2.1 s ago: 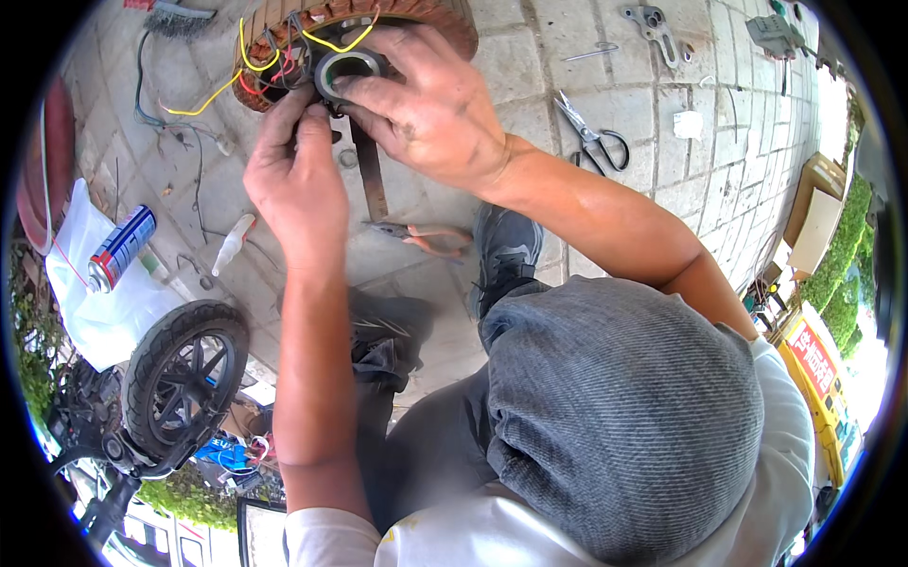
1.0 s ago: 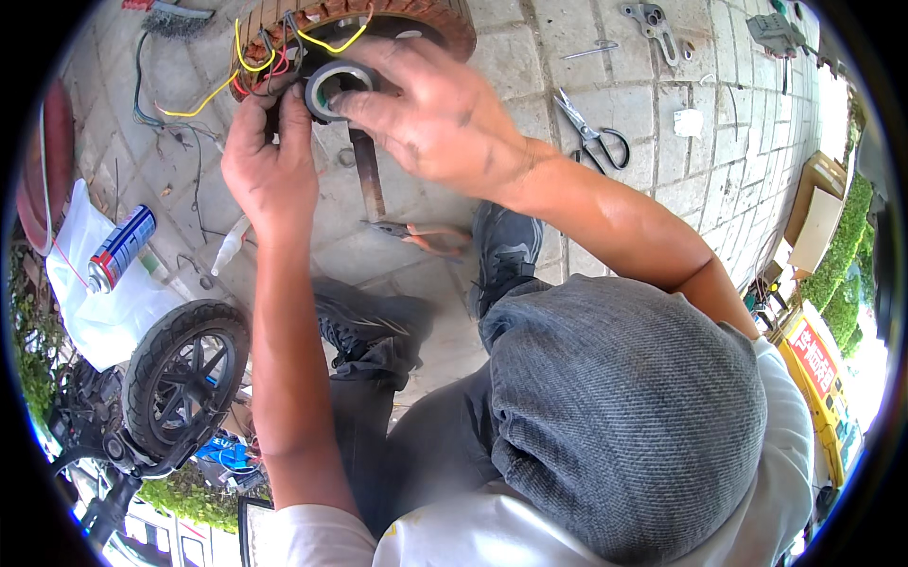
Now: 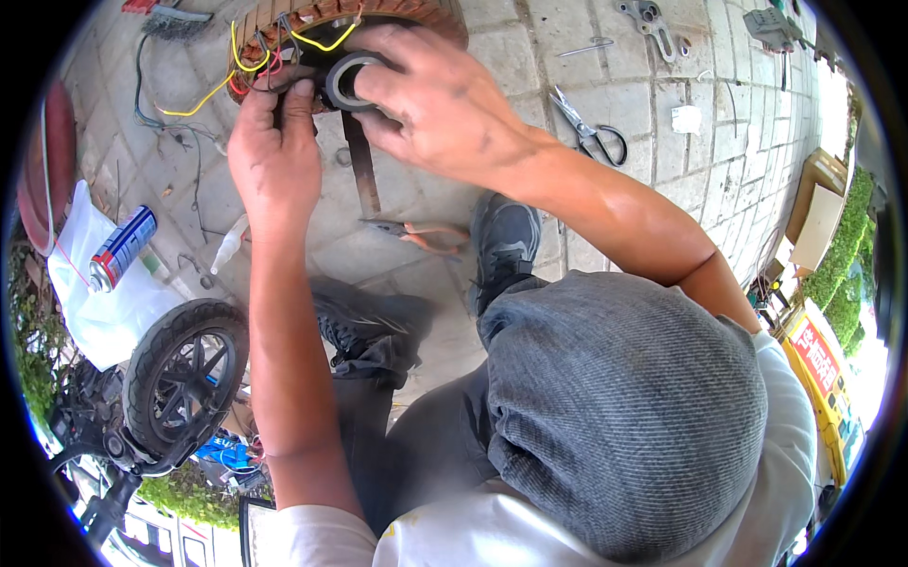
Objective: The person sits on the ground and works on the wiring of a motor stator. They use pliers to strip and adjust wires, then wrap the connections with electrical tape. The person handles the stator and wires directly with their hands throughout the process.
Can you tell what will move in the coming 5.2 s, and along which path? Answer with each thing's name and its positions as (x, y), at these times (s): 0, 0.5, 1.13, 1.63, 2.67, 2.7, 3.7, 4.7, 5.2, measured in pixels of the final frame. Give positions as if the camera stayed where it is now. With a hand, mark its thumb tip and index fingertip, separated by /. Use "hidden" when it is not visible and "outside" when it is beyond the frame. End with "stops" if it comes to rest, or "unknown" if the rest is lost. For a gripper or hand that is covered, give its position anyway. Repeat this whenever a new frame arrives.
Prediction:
roll of black electrical tape: (357, 81) (385, 111) (390, 90) (384, 93) (366, 72) (368, 70) (581, 135) (534, 111) (534, 111)
left hand: (303, 83)/(306, 77) (302, 85)/(304, 75) (341, 124)/(334, 84) (339, 103)/(340, 82) (332, 88)/(320, 69) (328, 86)/(316, 68) (333, 145)/(325, 107) (309, 165)/(338, 115) (320, 155)/(334, 107)
right hand: (368, 115)/(354, 87) (388, 155)/(401, 113) (381, 114)/(384, 65) (396, 54)/(382, 70) (360, 106)/(354, 77) (360, 107)/(353, 77) (569, 157)/(574, 145) (344, 103)/(345, 116) (349, 96)/(349, 115)

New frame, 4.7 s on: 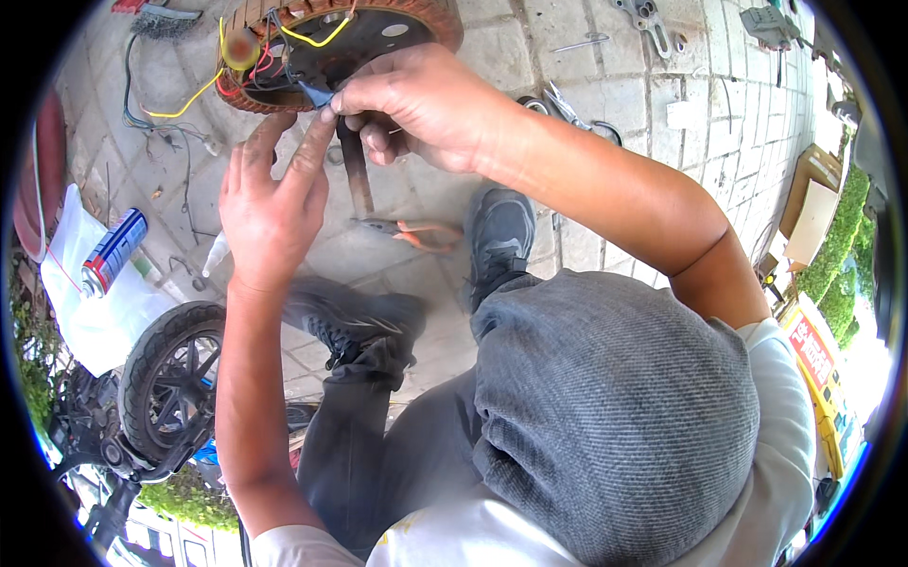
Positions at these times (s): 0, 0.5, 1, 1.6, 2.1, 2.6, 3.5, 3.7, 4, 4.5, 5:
motor stator with wires and axle: (338, 45) (338, 45) (338, 45) (338, 39) (330, 38) (312, 46) (316, 45) (326, 39) (333, 43) (324, 49) (313, 49)
strip of black electrical tape: (318, 95) (317, 91) (331, 90) (329, 94) (328, 79) (315, 81) (300, 95) (306, 81) (304, 102) (283, 109) (258, 106)
left hand: (302, 165)/(332, 113) (313, 154)/(327, 105) (301, 147)/(294, 103) (313, 95)/(311, 77) (298, 105)/(290, 93) (348, 83)/(299, 81) (283, 110)/(279, 88) (274, 90)/(282, 79) (278, 76)/(279, 78) (240, 94)/(240, 91) (230, 102)/(231, 100)
right hand: (337, 100)/(339, 114) (343, 94)/(343, 113) (352, 91)/(356, 103) (348, 107)/(354, 93) (359, 84)/(357, 64) (325, 85)/(327, 54) (317, 85)/(312, 81) (318, 78)/(329, 102) (305, 97)/(323, 105) (284, 94)/(301, 110) (271, 100)/(290, 93)

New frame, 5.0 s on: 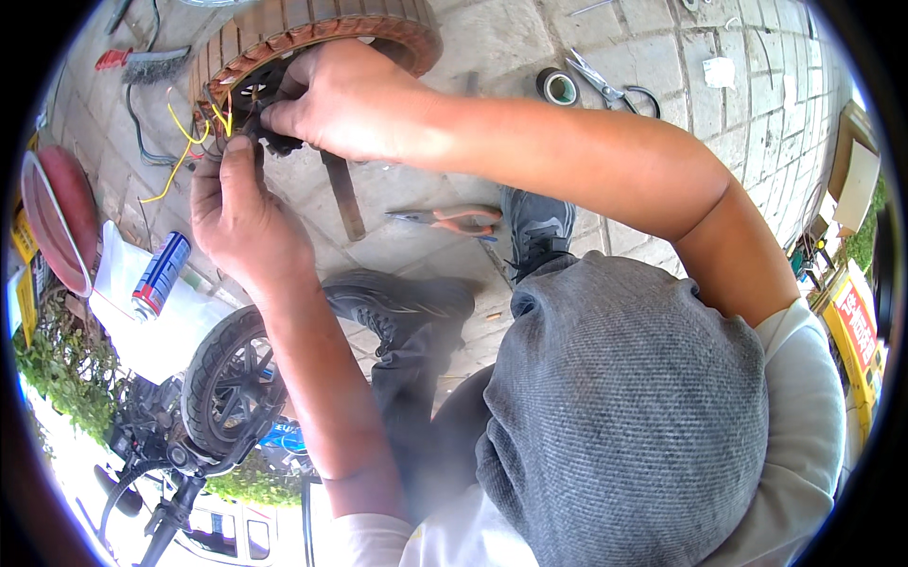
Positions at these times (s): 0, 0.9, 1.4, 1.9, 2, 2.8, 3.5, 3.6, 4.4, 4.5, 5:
strip of black electrical tape: (264, 133) (260, 127) (270, 126) (292, 130) (291, 130) hidden hidden hidden hidden hidden hidden
left hand: (233, 140)/(236, 134) (234, 141)/(238, 131) (247, 136)/(246, 131) (291, 144)/(267, 138) (288, 144)/(266, 141) (274, 133)/(266, 119) (247, 136)/(252, 120) (243, 138)/(249, 123) (255, 137)/(250, 129) (255, 138)/(250, 126) (267, 131)/(259, 118)
right hand: (275, 126)/(296, 110) (271, 118)/(283, 121) (286, 118)/(290, 128) (309, 127)/(288, 104) (310, 124)/(294, 103) (317, 132)/(309, 108) (307, 126)/(304, 107) (305, 126)/(304, 106) (287, 117)/(282, 101) (288, 117)/(282, 105) (278, 133)/(266, 112)

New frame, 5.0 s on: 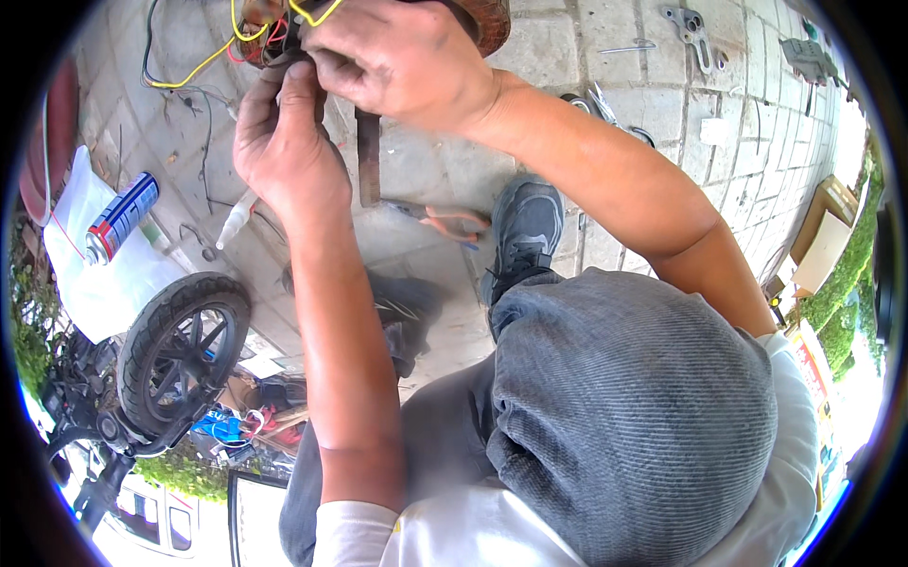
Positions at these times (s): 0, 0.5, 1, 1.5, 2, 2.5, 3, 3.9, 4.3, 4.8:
left hand: (301, 69)/(295, 55) (297, 59)/(289, 54) (293, 54)/(275, 46) (297, 53)/(294, 44) (300, 58)/(308, 50) (295, 69)/(301, 54) (294, 64)/(292, 55) (300, 54)/(288, 64) (314, 56)/(321, 49) (302, 51)/(306, 43)
right hand: (317, 72)/(315, 46) (319, 52)/(316, 29) (311, 59)/(312, 37) (331, 57)/(318, 31) (333, 75)/(321, 57) (345, 93)/(315, 69) (325, 62)/(301, 46) (342, 44)/(333, 35) (332, 56)/(320, 44) (340, 49)/(318, 30)

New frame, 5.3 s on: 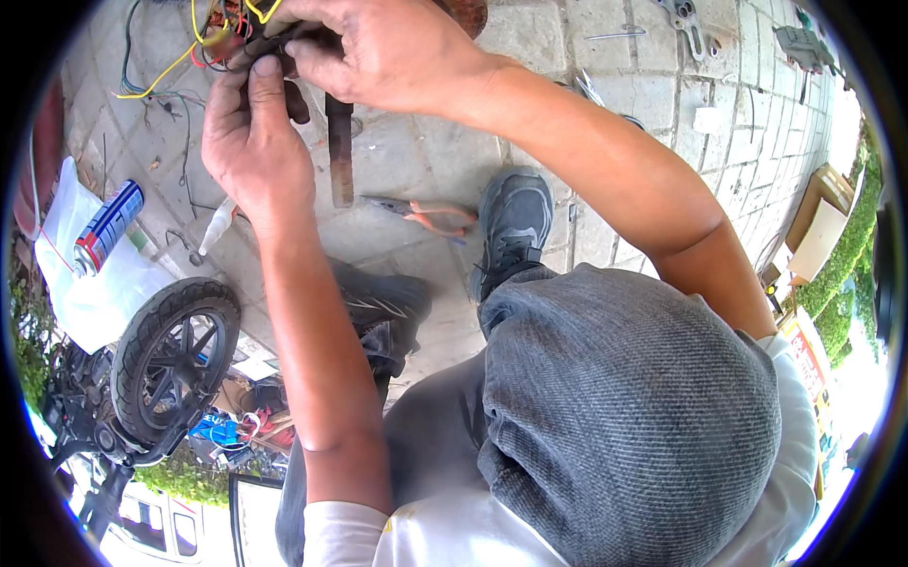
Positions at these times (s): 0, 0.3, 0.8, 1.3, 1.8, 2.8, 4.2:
left hand: (268, 61)/(277, 47) (250, 61)/(264, 51) (265, 60)/(260, 50) (275, 64)/(231, 66) (263, 60)/(220, 76) (270, 48)/(276, 39) (257, 54)/(258, 49)
right hand: (302, 56)/(279, 36) (293, 61)/(281, 37) (319, 90)/(298, 68) (292, 39)/(285, 43) (308, 47)/(307, 39) (323, 43)/(296, 32) (288, 50)/(294, 44)

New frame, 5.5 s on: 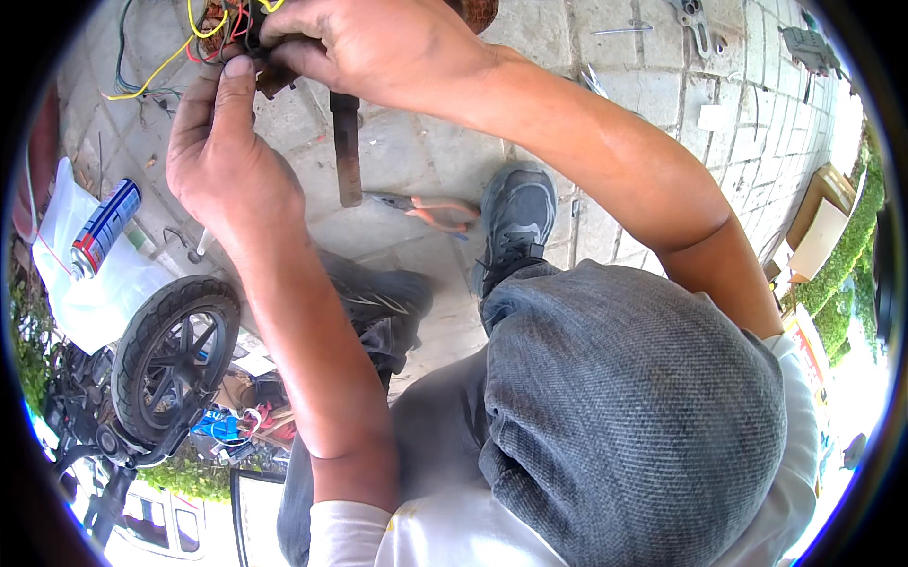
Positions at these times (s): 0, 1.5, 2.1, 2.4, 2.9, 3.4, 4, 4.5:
left hand: (241, 59)/(233, 48) (289, 48)/(281, 41) (279, 33)/(278, 28) (287, 38)/(282, 20) (283, 32)/(282, 24) (276, 29)/(277, 30) (283, 35)/(281, 39) (275, 46)/(271, 49)
right hand: (295, 36)/(292, 45) (311, 49)/(304, 36) (320, 47)/(306, 42) (324, 47)/(309, 38) (333, 45)/(310, 33) (332, 55)/(308, 23) (338, 56)/(315, 27) (341, 61)/(320, 37)

